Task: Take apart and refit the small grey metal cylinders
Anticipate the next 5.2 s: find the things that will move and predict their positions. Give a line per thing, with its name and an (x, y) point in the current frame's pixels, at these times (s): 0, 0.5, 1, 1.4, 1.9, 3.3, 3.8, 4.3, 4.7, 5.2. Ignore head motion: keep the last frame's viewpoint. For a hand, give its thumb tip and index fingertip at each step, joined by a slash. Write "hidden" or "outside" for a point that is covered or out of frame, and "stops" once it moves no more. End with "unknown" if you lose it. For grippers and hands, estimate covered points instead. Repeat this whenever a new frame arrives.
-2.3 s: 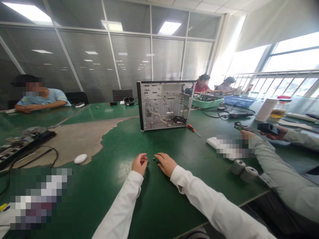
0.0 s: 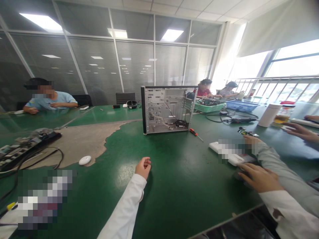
small grey metal cylinder: (240, 174) (194, 165) (155, 158) (155, 160) (155, 158) (153, 157) (153, 157) stops
left hand: (150, 165)/(150, 159) (150, 166)/(150, 159) (145, 166)/(146, 158) (140, 163)/(142, 156) (146, 166)/(150, 158) (148, 156)/(149, 164) (154, 162)/(151, 159) (153, 163)/(157, 159) (157, 164)/(156, 153) (155, 162)/(154, 152)
right hand: (241, 173)/(238, 165) (215, 166)/(211, 160) (153, 164)/(154, 149) (157, 165)/(155, 153) (156, 161)/(156, 153) (158, 159)/(158, 152) (158, 158)/(159, 153) (158, 155)/(159, 153) (157, 153)/(153, 158) (157, 153)/(153, 157)

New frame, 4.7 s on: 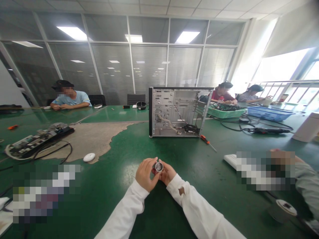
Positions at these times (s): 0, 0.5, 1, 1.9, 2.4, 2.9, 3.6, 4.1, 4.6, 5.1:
right hand: (159, 160)/(155, 164) (160, 159)/(155, 163) (161, 160)/(162, 160) (157, 171)/(158, 159) (158, 170)/(157, 158) (162, 167)/(162, 157) (166, 160)/(168, 158) (166, 161)/(166, 158) (159, 166)/(158, 162) (159, 167)/(157, 163)

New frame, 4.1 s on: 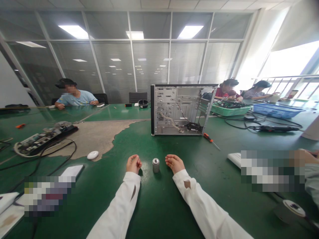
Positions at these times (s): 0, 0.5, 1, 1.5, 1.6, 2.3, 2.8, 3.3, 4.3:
left hand: (140, 156)/(137, 156) (140, 157)/(137, 156) (145, 159)/(144, 157) (156, 169)/(155, 161) (156, 169)/(155, 161) (155, 170)/(155, 161) (143, 166)/(145, 158) stops
right hand: (168, 159)/(169, 157) (162, 164)/(161, 160) (161, 165)/(159, 161) (158, 162)/(155, 159) (157, 161)/(155, 159) (165, 165)/(164, 163) (177, 153)/(178, 152) (175, 154)/(175, 153) (172, 157)/(171, 154)

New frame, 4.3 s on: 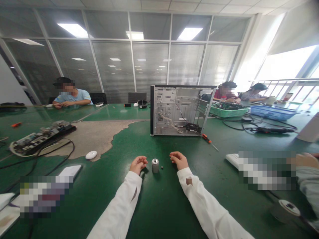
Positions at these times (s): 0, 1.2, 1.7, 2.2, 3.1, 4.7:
small grey metal cylinder: (156, 165) (233, 215) (301, 227) (273, 203) stops
small grey metal cylinder: (285, 211) (285, 211) (285, 211) (285, 211) hidden (272, 191)
tiny dark metal cap: (162, 167) (162, 167) (162, 167) (162, 167) (236, 182) hidden
left hand: (143, 165)/(145, 158) (147, 169)/(151, 165) stops
right hand: (171, 157)/(171, 155) (235, 221)/(236, 203) (289, 224)/(309, 212) unknown

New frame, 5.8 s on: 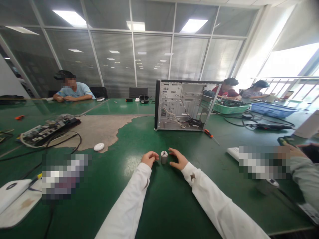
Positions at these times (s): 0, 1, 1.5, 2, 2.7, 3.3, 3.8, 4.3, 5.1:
left hand: (153, 160)/(157, 157) (155, 161)/(159, 158) (155, 161)/(160, 158) (158, 162)/(161, 156) (163, 161)/(161, 153) (163, 165)/(161, 155) (157, 164)/(163, 157) stops
right hand: (171, 162)/(169, 148) (176, 157)/(171, 148) (165, 161)/(164, 150) (166, 162)/(166, 150) (166, 160)/(166, 150) (165, 162)/(163, 155) (166, 162)/(165, 151) (166, 162)/(166, 147) (172, 159)/(168, 149)

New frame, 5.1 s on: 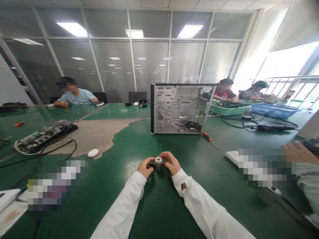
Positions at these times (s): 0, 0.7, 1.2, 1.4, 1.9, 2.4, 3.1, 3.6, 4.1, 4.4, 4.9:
small grey metal cylinder: (159, 163) (158, 164) (158, 165) (159, 165) (159, 165) (157, 162) (157, 162) (157, 162) (161, 166) (165, 171) (268, 214)
tiny dark metal cap: hidden hidden hidden hidden (162, 158) (167, 162) stops
left hand: (152, 169)/(157, 160) (159, 170)/(158, 161) (159, 169)/(158, 161) (160, 170)/(159, 162) (159, 171)/(159, 162) (158, 168)/(157, 160) (158, 168)/(157, 161) (158, 170)/(156, 161) (156, 170)/(158, 166) (157, 171)/(159, 170) (156, 170)/(159, 170)
right hand: (167, 166)/(163, 155) (164, 167)/(159, 159) (161, 163)/(159, 158) (161, 162)/(160, 159) (165, 159)/(163, 159) (170, 160)/(168, 158) (177, 159)/(172, 158) (172, 165)/(167, 152) (167, 171)/(164, 157) (164, 177)/(161, 163) (255, 214)/(267, 196)

